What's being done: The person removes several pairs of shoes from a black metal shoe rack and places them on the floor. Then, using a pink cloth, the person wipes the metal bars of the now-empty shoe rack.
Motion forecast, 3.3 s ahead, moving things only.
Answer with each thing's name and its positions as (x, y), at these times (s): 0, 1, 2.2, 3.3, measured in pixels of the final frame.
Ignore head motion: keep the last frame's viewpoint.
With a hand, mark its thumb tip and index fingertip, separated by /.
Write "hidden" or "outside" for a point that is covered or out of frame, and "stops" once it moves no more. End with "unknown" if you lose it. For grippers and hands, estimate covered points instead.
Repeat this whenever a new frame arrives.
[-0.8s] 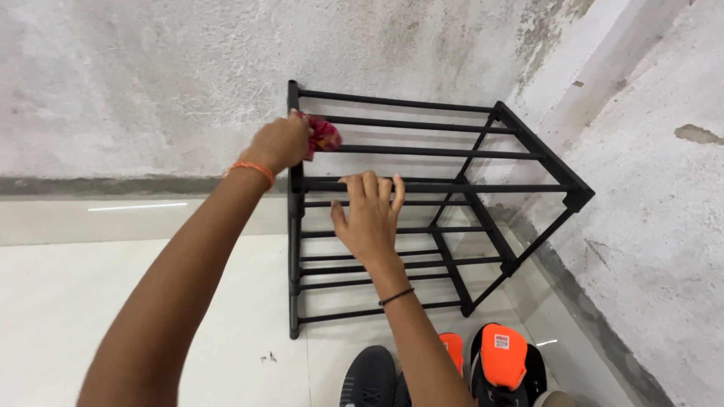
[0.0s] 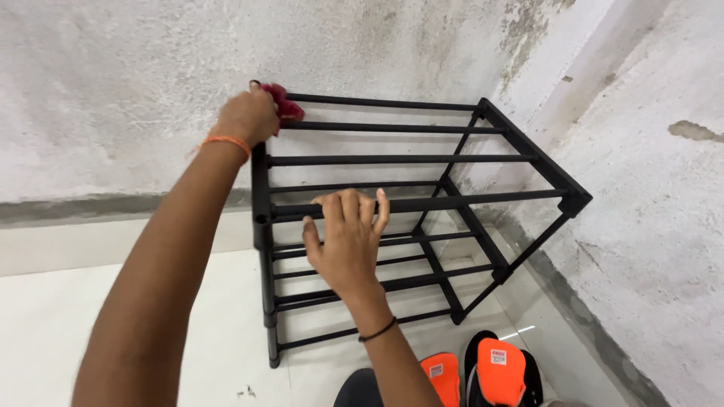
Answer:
pink cloth: (282, 104) (271, 247) (394, 214) (539, 172)
left hand: (274, 118)/(266, 113) (240, 170)/(242, 151) (276, 192)/(243, 158) (277, 195)/(241, 158)
right hand: (307, 220)/(317, 203) (249, 235)/(238, 210) (375, 235)/(370, 208) (547, 170)/(545, 175)

